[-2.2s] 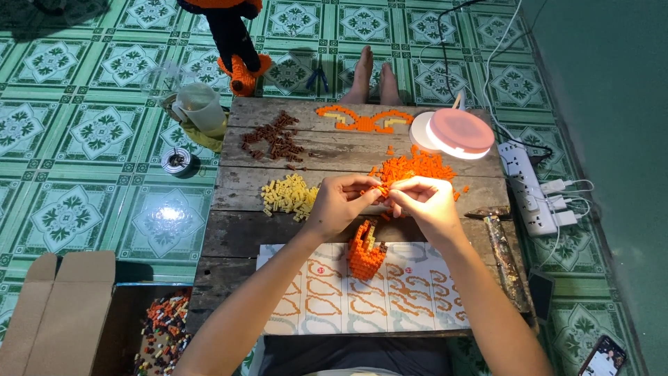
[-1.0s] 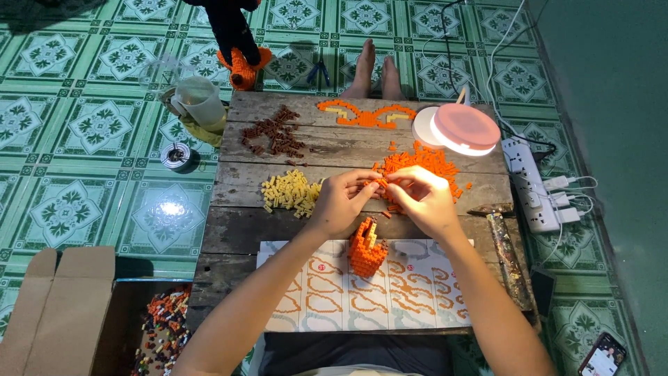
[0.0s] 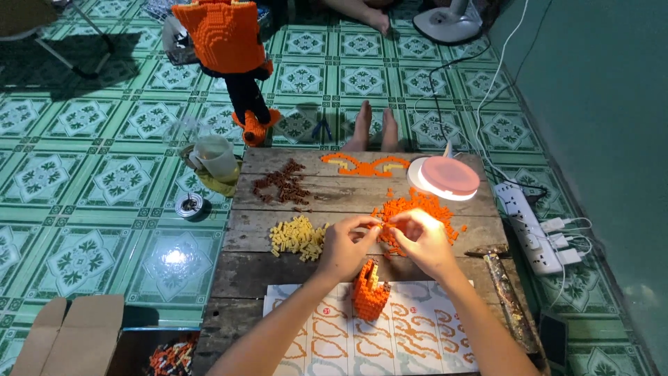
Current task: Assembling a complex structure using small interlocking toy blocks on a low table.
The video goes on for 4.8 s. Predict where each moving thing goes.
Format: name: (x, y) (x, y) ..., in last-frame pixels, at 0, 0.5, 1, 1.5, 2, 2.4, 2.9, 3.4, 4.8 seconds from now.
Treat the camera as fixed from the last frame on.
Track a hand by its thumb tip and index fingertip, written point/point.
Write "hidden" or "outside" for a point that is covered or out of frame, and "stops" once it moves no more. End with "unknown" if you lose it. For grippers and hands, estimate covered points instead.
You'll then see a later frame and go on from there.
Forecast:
orange cone-shaped block structure: (369, 297) (369, 297) (369, 297) (369, 297) (369, 297) (369, 297) (369, 297) (372, 300) (368, 246)
left hand: (379, 230)/(380, 222) (381, 234)/(384, 225) (374, 229)/(379, 218) (379, 233)/(381, 219) (381, 234)/(382, 226) (383, 236)/(384, 229) (377, 240)/(382, 236) (376, 297)/(383, 268) (387, 249)/(384, 229)
right hand: (388, 230)/(389, 220) (385, 232)/(385, 227) (398, 226)/(395, 214) (387, 226)/(386, 221) (390, 225)/(391, 220) (392, 228)/(392, 218) (397, 226)/(393, 222) (388, 235)/(384, 229) (381, 252)/(382, 214)

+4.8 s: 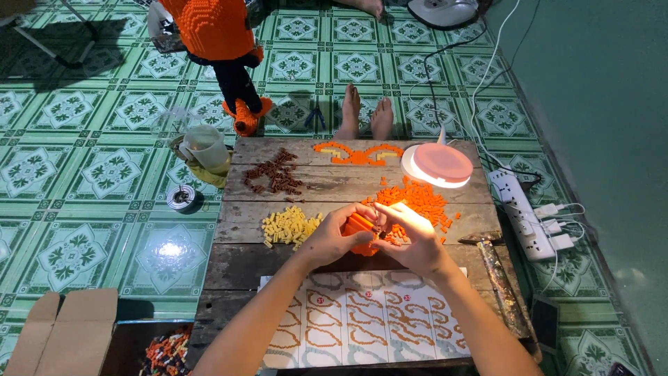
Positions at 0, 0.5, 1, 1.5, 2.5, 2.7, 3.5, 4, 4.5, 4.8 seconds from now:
orange cone-shaped block structure: (361, 236) (360, 237) (361, 241) (352, 239) (349, 271) stops
curved orange block section: hidden hidden hidden hidden (361, 210) (359, 208) (352, 213) (346, 205) (355, 211) (357, 210)
left hand: (380, 238)/(377, 219) (378, 232)/(373, 229) (380, 232)/(377, 228) (358, 211)/(362, 212) (371, 233)/(373, 219) (370, 222)/(366, 219) (365, 220)/(360, 211) (360, 213)/(356, 193) (368, 218)/(370, 214) (367, 220)/(370, 218)
right hand: (374, 241)/(375, 203) (375, 245)/(363, 222) (375, 248)/(368, 231) (389, 240)/(390, 236) (383, 228)/(382, 219) (380, 224)/(379, 215) (376, 223)/(377, 214) (375, 223)/(374, 212) (372, 225)/(375, 218) (373, 228)/(377, 222)

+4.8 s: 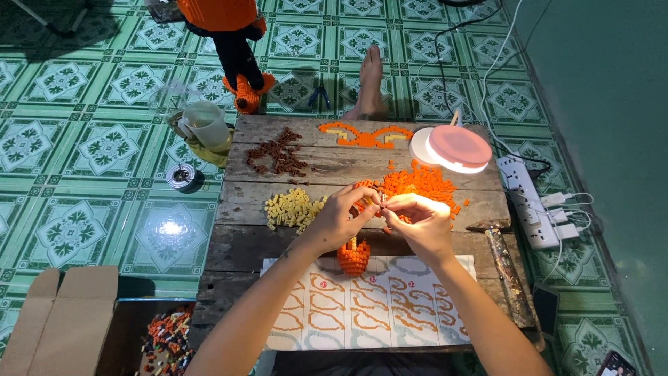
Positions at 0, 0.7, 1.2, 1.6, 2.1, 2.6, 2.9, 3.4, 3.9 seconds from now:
curved orange block section: (364, 195) (365, 196) (363, 196) (363, 195) (325, 171) (285, 157) (309, 158) (364, 196) (366, 198)
left hand: (374, 206)/(377, 204) (379, 206)/(377, 203) (378, 205)/(376, 203) (377, 204)/(379, 198) (341, 178)/(345, 172) (285, 152)/(296, 149) (305, 153)/(306, 139) (364, 192)/(369, 181) (366, 197)/(367, 186)
right hand: (380, 214)/(384, 208) (385, 214)/(386, 205) (383, 214)/(386, 207) (381, 210)/(384, 201) (370, 210)/(369, 200) (324, 176)/(320, 171) (336, 156)/(328, 150) (371, 199)/(371, 194) (376, 200)/(370, 197)

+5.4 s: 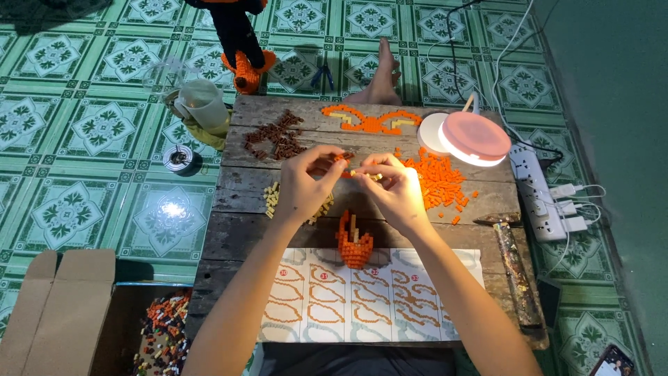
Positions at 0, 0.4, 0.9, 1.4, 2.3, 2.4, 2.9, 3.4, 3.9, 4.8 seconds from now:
curved orange block section: (338, 165) (312, 162) (330, 173) (329, 178) (332, 180) (332, 180) (320, 186) (325, 183) (332, 183) (348, 184)
small yellow block piece: (374, 176) (369, 177) (363, 178) (357, 183) (363, 179) (363, 182) (356, 184) (353, 189) hidden hidden
left hand: (344, 161)/(344, 155) (319, 161)/(332, 160) (351, 168)/(353, 160) (352, 174)/(357, 170) (354, 173)/(360, 171) (354, 173)/(359, 174) (332, 188)/(334, 188) (343, 181)/(348, 180) (338, 161)/(344, 180) (354, 175)/(356, 170)
right hand: (357, 178)/(353, 174) (347, 196)/(343, 189) (360, 186)/(355, 163) (359, 190)/(356, 182) (365, 182)/(365, 171) (366, 183)/(364, 175) (360, 187)/(357, 179) (355, 191)/(358, 182) (350, 187)/(342, 178) (364, 185)/(365, 177)

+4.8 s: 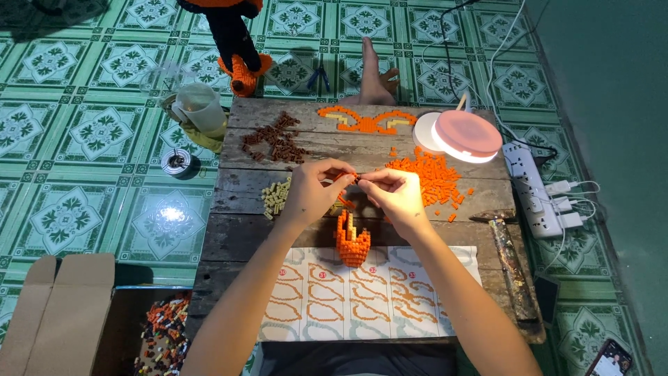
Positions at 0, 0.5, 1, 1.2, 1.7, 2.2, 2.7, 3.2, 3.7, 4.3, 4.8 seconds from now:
curved orange block section: (344, 184) (346, 178) (349, 180) (351, 177) (358, 175) (348, 161) (344, 160) (351, 163) stops
left hand: (350, 175)/(351, 170) (354, 179)/(357, 167) (357, 182)/(362, 171) (358, 179)/(362, 166) (349, 171)/(354, 160) (354, 181)/(344, 143) (349, 174)/(339, 146) (359, 177)/(343, 153) (357, 174)/(353, 168) (362, 177)/(356, 171) (357, 173)/(348, 161)
right hand: (360, 184)/(361, 176) (362, 182)/(365, 175) (367, 180)/(378, 181) (368, 179)/(372, 172) (376, 171)/(373, 161) (364, 179)/(365, 173) (384, 170)/(381, 163) (371, 181)/(370, 175) (372, 176)/(370, 168) (383, 176)/(377, 173) (375, 178)/(375, 171)

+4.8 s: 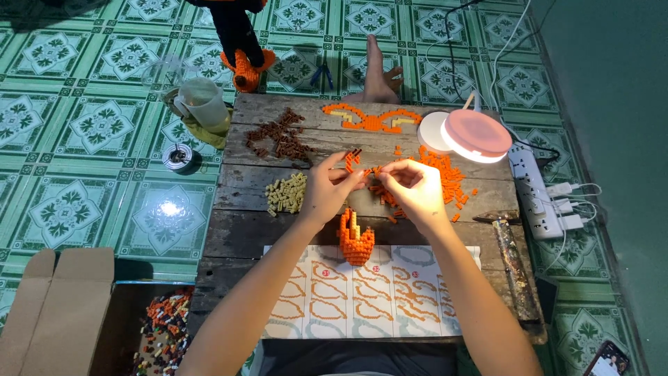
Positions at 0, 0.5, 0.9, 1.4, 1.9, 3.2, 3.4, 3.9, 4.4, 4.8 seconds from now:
curved orange block section: (355, 164) (358, 169) (359, 170) (357, 170) (362, 170) (364, 173) (365, 175) (367, 174) stops
left hand: (363, 172)/(353, 159) (366, 174)/(361, 167) (366, 173)/(367, 171) (362, 173)/(361, 172) (364, 177)/(361, 170) (365, 177)/(367, 167) (366, 179)/(368, 169) (366, 174)/(370, 164) (367, 178)/(370, 166) (367, 180)/(370, 170)

